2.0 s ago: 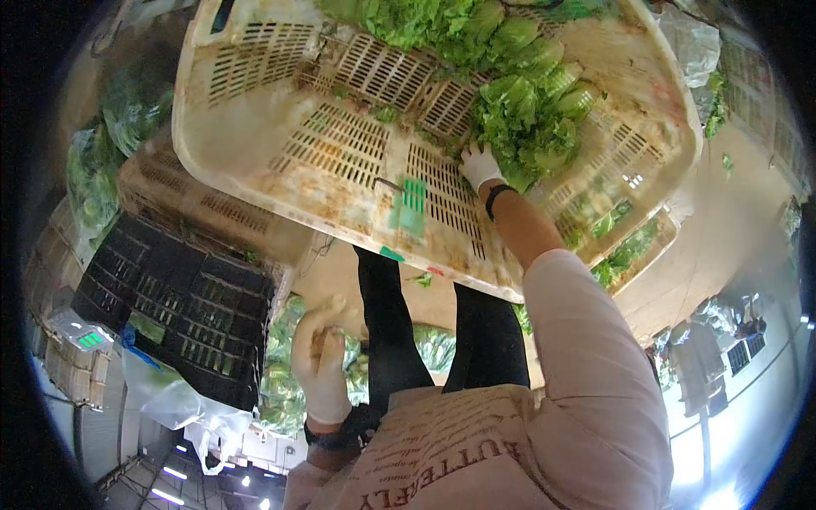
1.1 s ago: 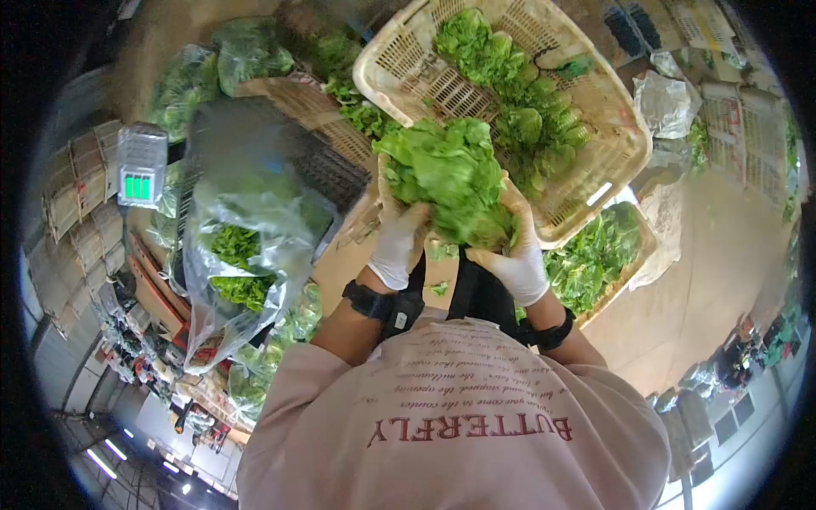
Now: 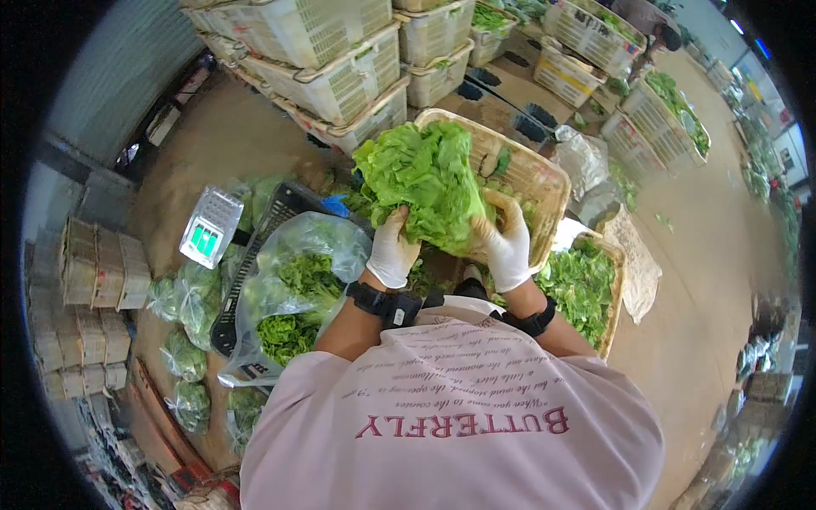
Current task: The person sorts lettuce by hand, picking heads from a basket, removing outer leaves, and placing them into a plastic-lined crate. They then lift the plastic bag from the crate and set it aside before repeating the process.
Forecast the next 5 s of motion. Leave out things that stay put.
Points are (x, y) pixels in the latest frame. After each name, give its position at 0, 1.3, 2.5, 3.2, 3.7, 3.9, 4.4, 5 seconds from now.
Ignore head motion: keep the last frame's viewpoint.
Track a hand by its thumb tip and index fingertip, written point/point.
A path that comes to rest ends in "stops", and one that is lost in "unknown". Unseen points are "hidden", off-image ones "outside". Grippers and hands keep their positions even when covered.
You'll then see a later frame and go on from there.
green lettuce head: (421, 182) (377, 171) (314, 235) (262, 342) (287, 330) (302, 321) stops
left hand: (395, 211)/(409, 196) (341, 213)/(362, 178) (291, 263)/(305, 235) (269, 361)/(263, 355) (295, 340)/(277, 340) (316, 332)/(291, 332) (310, 323)/(276, 315) (305, 334)/(289, 326)
right hand: (474, 222)/(486, 201) (412, 222)/(425, 161) (350, 224)/(339, 198) (421, 267)/(419, 256) (330, 343)/(331, 342) (327, 344)/(330, 340) (298, 306)/(321, 298) (279, 305)/(292, 298)

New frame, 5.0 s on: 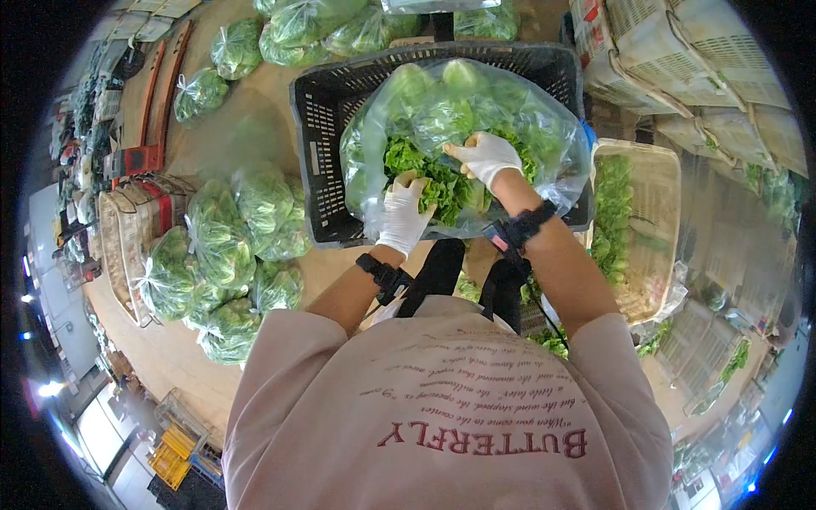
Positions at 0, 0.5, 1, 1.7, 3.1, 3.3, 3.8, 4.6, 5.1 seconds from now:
green lettuce head: (431, 185) (421, 154) (440, 171) (411, 164) stops
green lettuce head: hidden hidden hidden (629, 254) (647, 332) (639, 342) (667, 369) (674, 298) (698, 320)
clear plastic bag: (462, 143) (448, 131) (496, 146) stops
left hand: (432, 204)/(425, 179) (445, 156)/(429, 119) (439, 152)/(432, 120) (540, 251)/(531, 251) (664, 329)/(656, 332) (664, 346)/(655, 352) (684, 374)/(683, 361) (668, 287)/(673, 284) (676, 288)/(682, 275)
right hand: (446, 153)/(462, 157) (461, 32)/(454, 44) (573, 221)/(583, 203) (598, 293)/(601, 289) (654, 387)/(656, 379) (634, 432)/(636, 423) (646, 438)/(652, 404) (671, 369)/(688, 336) (696, 388)/(715, 376)

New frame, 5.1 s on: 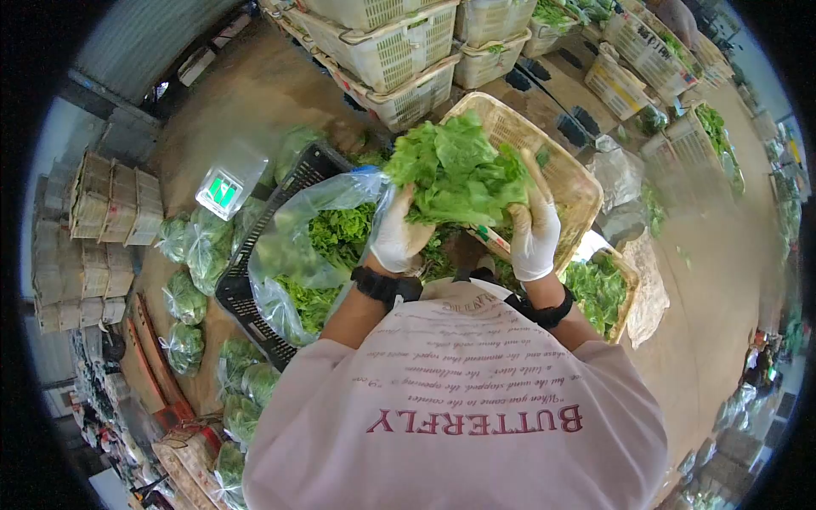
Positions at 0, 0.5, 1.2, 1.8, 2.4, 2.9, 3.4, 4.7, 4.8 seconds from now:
green lettuce head: (455, 172) (378, 217) (347, 243) (340, 239) (342, 237) (336, 229) (336, 229) hidden hidden
green lettuce head: (518, 179) (518, 179) (518, 179) (518, 179) (518, 179) (518, 179) (518, 179) (551, 187) (548, 198)
clear plastic bag: (319, 249) (319, 249) (326, 250) (312, 245) (312, 245) (313, 241) (335, 216) stops
left hand: (409, 187)/(427, 170) (339, 230)/(352, 207) (346, 253)/(329, 247) (368, 253)/(369, 229) (365, 247)/(371, 226) (245, 171)/(232, 158) (436, 221)/(441, 225) (531, 189)/(531, 189) (543, 188)/(534, 180)
right hand: (512, 200)/(528, 165) (563, 273)/(573, 258) (378, 269)/(383, 267) (359, 215)/(333, 200) (368, 198)/(338, 184) (345, 160)/(338, 154) (436, 185)/(433, 168) (579, 204)/(588, 176) (598, 206)/(590, 193)

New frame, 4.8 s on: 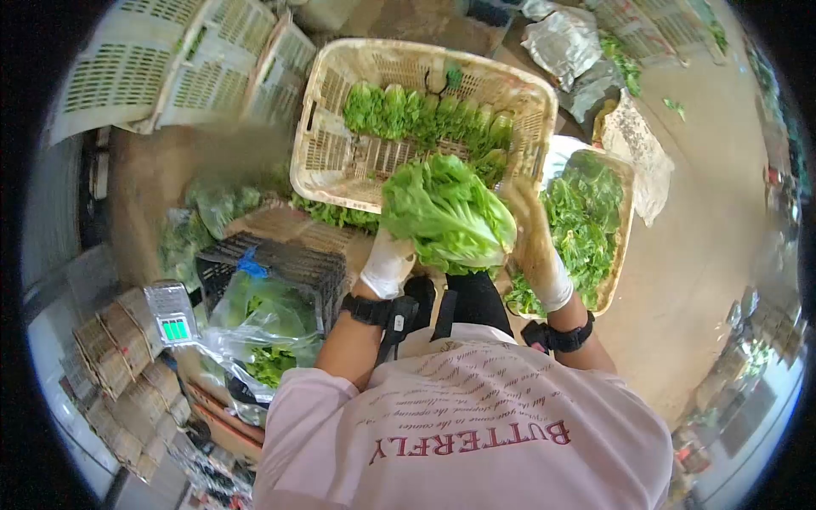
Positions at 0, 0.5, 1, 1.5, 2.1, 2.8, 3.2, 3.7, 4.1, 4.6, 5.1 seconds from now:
green lettuce head: (449, 214) (530, 403) (557, 459) (442, 393) (427, 376) (515, 337) (516, 375) (460, 358) (351, 405) (257, 388) (262, 300)
clear plastic bag: (259, 334) (259, 334) (259, 334) (259, 334) (259, 334) (259, 334) (259, 334) (259, 334) (259, 334) (255, 360) (240, 371)
left hand: (424, 229)/(418, 190) (484, 357)/(479, 293) (519, 450)/(539, 458) (391, 379)/(398, 317) (382, 400)/(370, 319) (469, 315)/(507, 302) (482, 309)/(521, 303) (388, 349)/(446, 328) (293, 416)/(258, 354) (248, 400)/(246, 386) (233, 293)/(235, 293)
right hand: (522, 250)/(513, 187) (591, 435)/(601, 398) (605, 402)/(566, 375) (462, 448)/(501, 436) (504, 380)/(521, 358) (638, 340)/(634, 325) (558, 397)/(578, 379) (578, 335)/(625, 302) (413, 398)/(399, 331) (212, 341)/(208, 324) (189, 360)/(193, 363)

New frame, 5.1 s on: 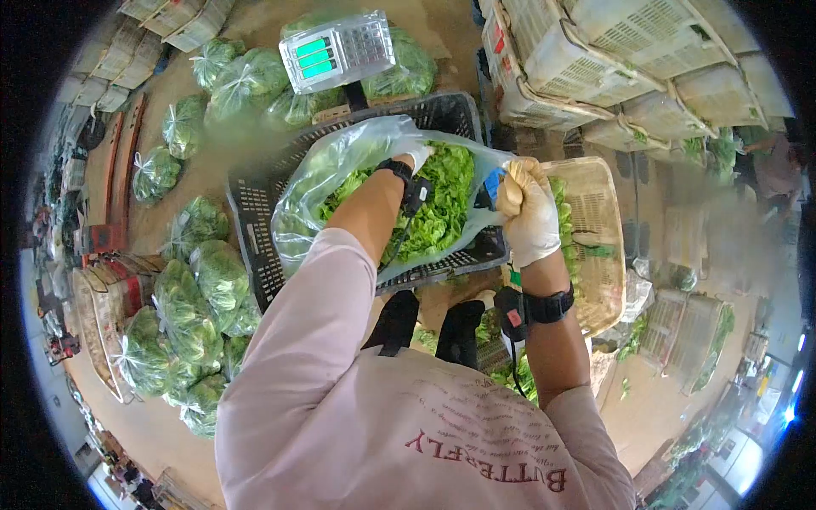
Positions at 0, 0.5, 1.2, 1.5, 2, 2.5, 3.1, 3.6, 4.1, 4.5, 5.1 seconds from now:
green lettuce head: hidden (619, 295) (550, 298) (535, 297) (544, 276) (562, 281) (654, 344) (650, 390) (663, 450) (646, 414) (504, 342)
clear plastic bag: (383, 198) (425, 210) (416, 205) stops
left hand: (436, 150)/(417, 146) (447, 168)/(440, 140) (445, 324)/(441, 334) (484, 306)/(481, 309) (480, 307)/(479, 309) (515, 300)/(508, 301) (622, 343)/(632, 295) (649, 346)/(650, 348) (635, 434)/(685, 391) (610, 421)/(671, 337) (485, 358)/(484, 303)
right hand: (516, 165)/(514, 171) (508, 191)/(495, 192) (554, 299)/(559, 304) (534, 311)/(535, 313) (530, 285)/(545, 272) (561, 288)/(561, 281) (640, 368)/(642, 349) (653, 437)/(660, 425) (622, 448)/(619, 422) (610, 426)/(643, 392) (511, 355)/(543, 285)

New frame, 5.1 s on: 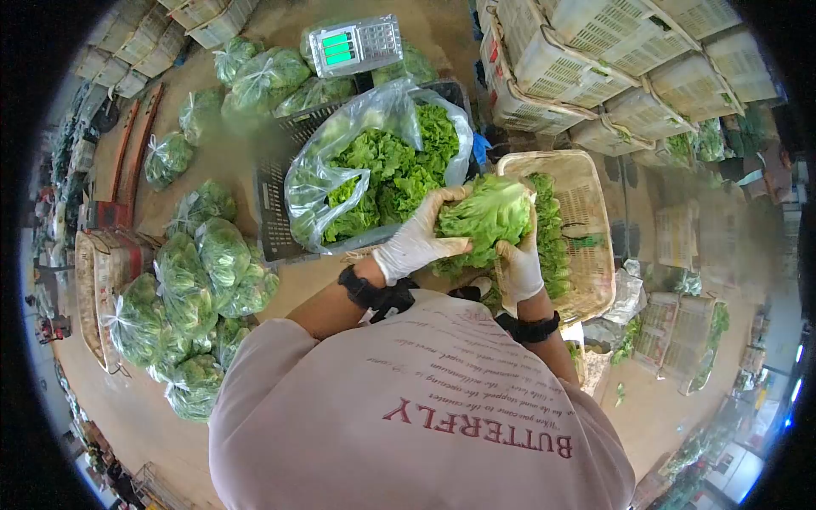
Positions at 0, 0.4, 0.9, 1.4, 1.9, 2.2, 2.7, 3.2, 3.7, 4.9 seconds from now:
green lettuce head: (485, 219) (458, 220) (487, 241) (440, 236) (451, 220) (380, 166) (387, 121) (389, 137) (393, 97) hidden
clear plastic bag: (376, 166) (376, 166) (376, 166) (376, 166) (376, 166) (388, 150) (378, 126) (370, 121) (372, 147) (568, 172)
left hand: (470, 245)/(466, 197) (421, 212)/(448, 197) (477, 234)/(481, 191) (419, 201)/(445, 211) (373, 139)/(382, 105) (358, 69)/(360, 66) (355, 43)/(364, 47) (354, 79)/(357, 68) (250, 164)/(247, 155) (554, 210)/(552, 203)
right hand: (494, 249)/(519, 198) (488, 235)/(493, 186) (533, 232)/(541, 216) (564, 325)/(578, 308) (479, 205)/(452, 190) (386, 141)/(383, 139) (381, 114)/(400, 96) (378, 111)/(401, 107) (441, 76)/(431, 77) (564, 261)/(567, 268)

